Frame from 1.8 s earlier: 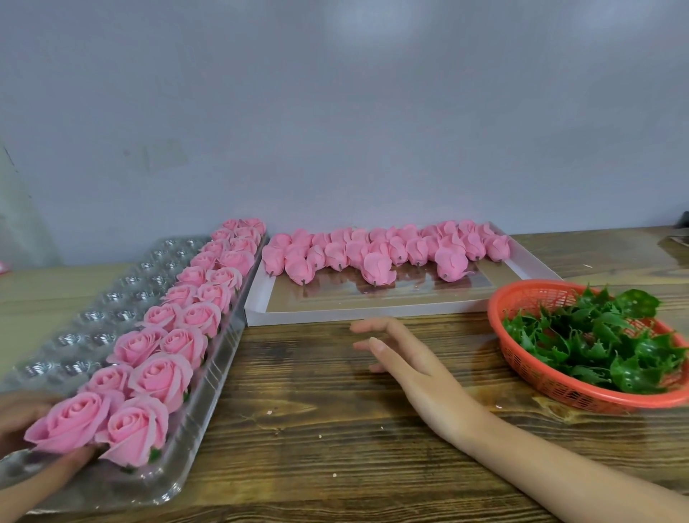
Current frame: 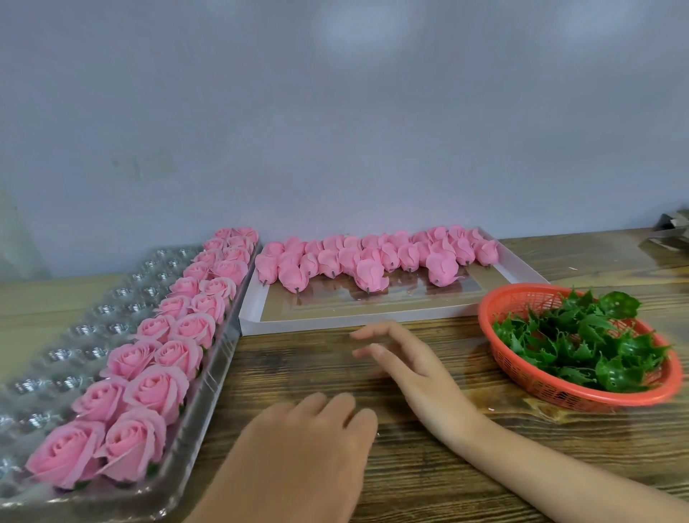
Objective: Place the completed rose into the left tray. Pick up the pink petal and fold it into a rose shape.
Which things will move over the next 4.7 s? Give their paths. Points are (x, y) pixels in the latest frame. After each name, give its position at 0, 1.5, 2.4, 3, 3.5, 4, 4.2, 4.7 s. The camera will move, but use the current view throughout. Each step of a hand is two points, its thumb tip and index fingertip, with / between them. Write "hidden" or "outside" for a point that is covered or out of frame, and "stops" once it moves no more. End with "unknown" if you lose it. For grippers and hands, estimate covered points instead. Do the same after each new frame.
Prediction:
pink rosebud: (294, 277) hidden (368, 334) (355, 349) (363, 361) (359, 362) (363, 364) (358, 370)

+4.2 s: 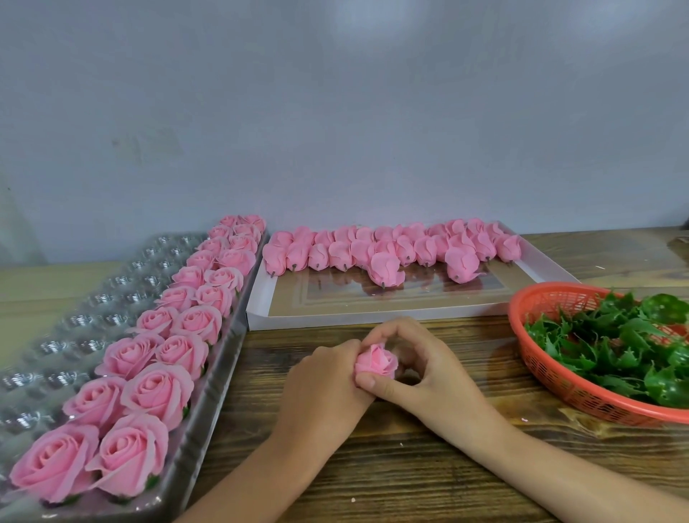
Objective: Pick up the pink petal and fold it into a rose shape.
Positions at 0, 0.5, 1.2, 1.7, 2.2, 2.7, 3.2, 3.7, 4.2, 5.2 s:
left hand: (390, 363)/(380, 348) (397, 376)/(390, 366) (397, 373)/(396, 384) (391, 364)/(381, 368) (385, 368)/(372, 370) (397, 378)/(386, 384) (393, 368)/(381, 367) (388, 370)/(385, 369) (391, 368)/(385, 370) (387, 377)/(387, 376)
right hand: (359, 380)/(364, 348) (361, 374)/(361, 364) (354, 387)/(349, 320) (357, 376)/(363, 362) (355, 379)/(368, 348) (362, 380)/(367, 372) (359, 378)/(361, 370) (354, 391)/(360, 348) (358, 379)/(364, 366) (362, 377)/(364, 367)

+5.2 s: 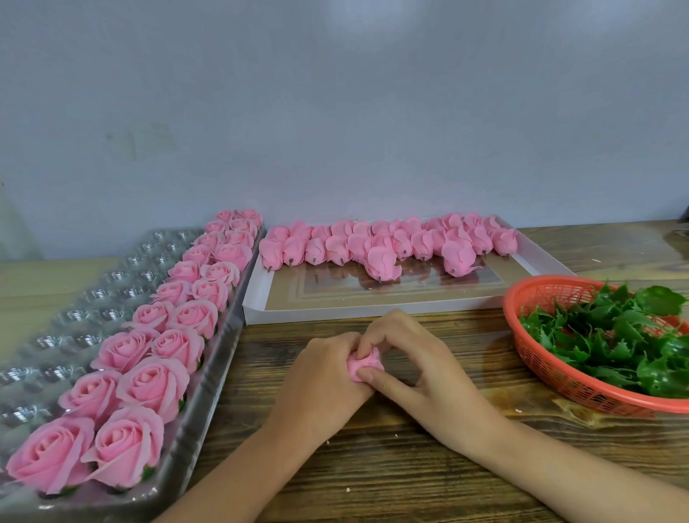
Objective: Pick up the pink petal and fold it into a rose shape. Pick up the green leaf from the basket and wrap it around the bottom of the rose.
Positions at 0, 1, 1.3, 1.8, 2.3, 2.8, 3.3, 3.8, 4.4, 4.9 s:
pink rosebud: (365, 364) (367, 368) (367, 368) (356, 368) (352, 355) (329, 337) stops
green leaf calyx: hidden hidden hidden hidden hidden hidden hidden (544, 291) (561, 294) (573, 316)
left hand: (383, 369)/(382, 369) (383, 370)/(376, 373) (388, 363)/(378, 371) (391, 369)/(383, 368) (381, 348)/(366, 372) (356, 324)/(353, 363) (354, 321)/(349, 361) (355, 321)/(351, 358) stops
right hand: (357, 370)/(359, 360) (353, 372)/(360, 367) (353, 374)/(357, 365) (379, 371)/(362, 372) (424, 308)/(418, 294) (519, 319)/(529, 314) (528, 301)/(543, 302) (549, 276)/(574, 277) (567, 289)/(562, 294) (566, 328)/(548, 323)

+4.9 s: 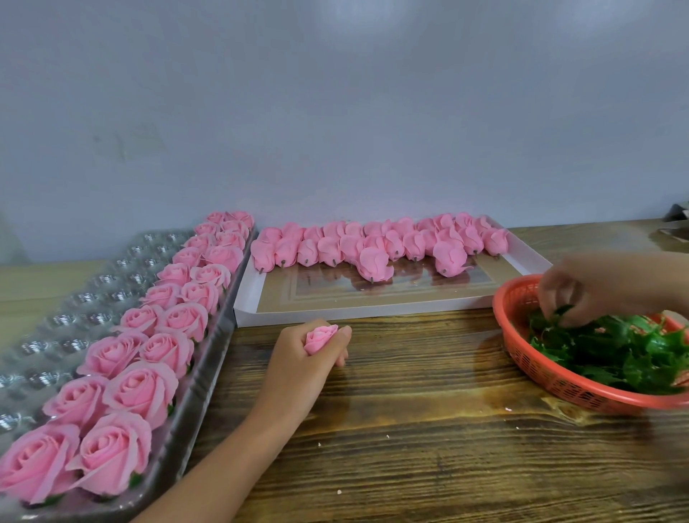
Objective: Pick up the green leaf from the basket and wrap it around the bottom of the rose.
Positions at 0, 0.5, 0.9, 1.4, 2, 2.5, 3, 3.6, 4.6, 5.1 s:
pink rosebud: (320, 340) (320, 340) (306, 336) (361, 397) (338, 344) (326, 339) (327, 345) (323, 340) (370, 373) (341, 347)
green leaf calyx: (561, 315) (559, 267) (448, 281) (404, 329) (361, 377) (350, 369) (349, 371) (346, 365) (355, 372) (359, 375)
left hand: (347, 327)/(346, 361) (348, 327)/(349, 359) (329, 312)/(337, 352) (396, 346)/(395, 372) (369, 319)/(376, 334) (349, 308)/(360, 342) (344, 310)/(363, 345) (319, 295)/(347, 346) (398, 339)/(395, 354) (369, 318)/(376, 350)
right hand: (554, 326)/(537, 322) (542, 269)/(541, 269) (427, 288)/(425, 288) (357, 371)/(348, 378) (353, 365)/(338, 369) (352, 359)/(341, 372) (351, 359)/(336, 368) (352, 356)/(349, 367) (355, 383)/(336, 388) (351, 373)/(328, 375)

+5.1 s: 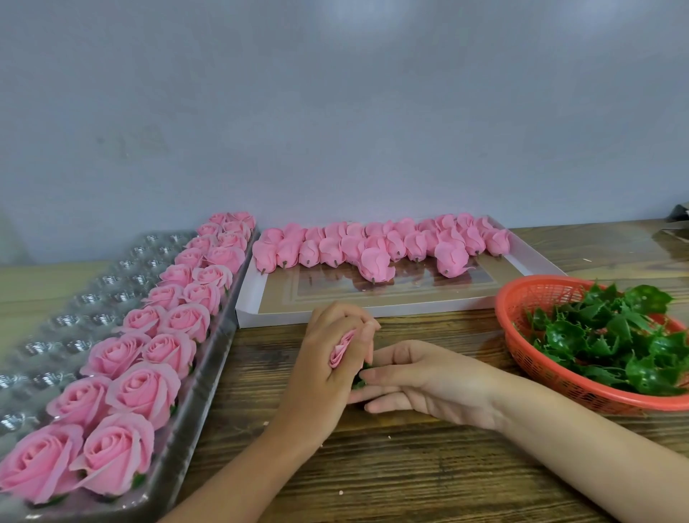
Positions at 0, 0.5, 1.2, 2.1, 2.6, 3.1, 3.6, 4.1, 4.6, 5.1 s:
pink rosebud: (342, 348) (326, 342) (343, 350) (335, 341) (335, 349) (346, 359) (347, 357) (338, 345) (337, 353) (347, 350)
green leaf calyx: (361, 376) (348, 366) (358, 377) (354, 369) (356, 375) (356, 372) (357, 368) stops
left hand: (370, 319)/(377, 351) (338, 306)/(355, 337) (373, 324)/(379, 349) (359, 319)/(372, 336) (356, 320)/(368, 354) (371, 324)/(375, 349) (372, 322)/(379, 347) (363, 317)/(385, 342) (358, 318)/(377, 335) (369, 322)/(386, 333)
right hand: (353, 373)/(330, 376) (355, 369)/(344, 367) (355, 370)/(336, 373) (358, 366)/(339, 368) (356, 374)/(336, 373) (359, 371)/(336, 376) (359, 375)/(335, 374) (357, 371)/(340, 372) (354, 364)/(338, 367) (359, 369)/(337, 360)

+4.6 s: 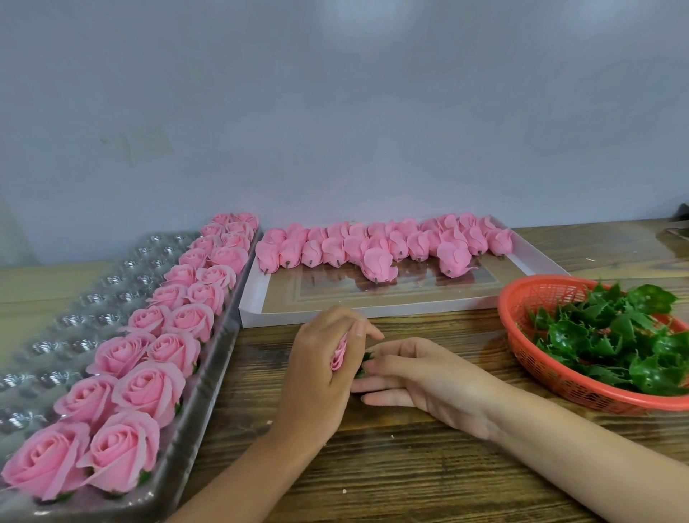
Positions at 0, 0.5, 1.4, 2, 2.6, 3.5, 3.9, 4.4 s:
pink rosebud: (340, 353) (350, 349) (340, 344) (354, 347) (366, 341) (368, 348) (365, 358) (365, 360)
green leaf calyx: (363, 363) (359, 365) (353, 368) (367, 371) (359, 371) (349, 370) hidden hidden
left hand: (361, 318)/(380, 335) (372, 321)/(389, 333) (361, 318)/(382, 327) (376, 328)/(396, 339) (409, 368)/(383, 314) (390, 369)/(385, 341) (393, 370)/(385, 358) (392, 369)/(390, 351)
right hand: (357, 363)/(341, 367) (362, 368)/(340, 359) (356, 387)/(337, 351) (347, 381)/(347, 355) (359, 365)/(353, 339) (363, 356)/(359, 342) (355, 366)/(356, 351) (356, 363)/(355, 349)

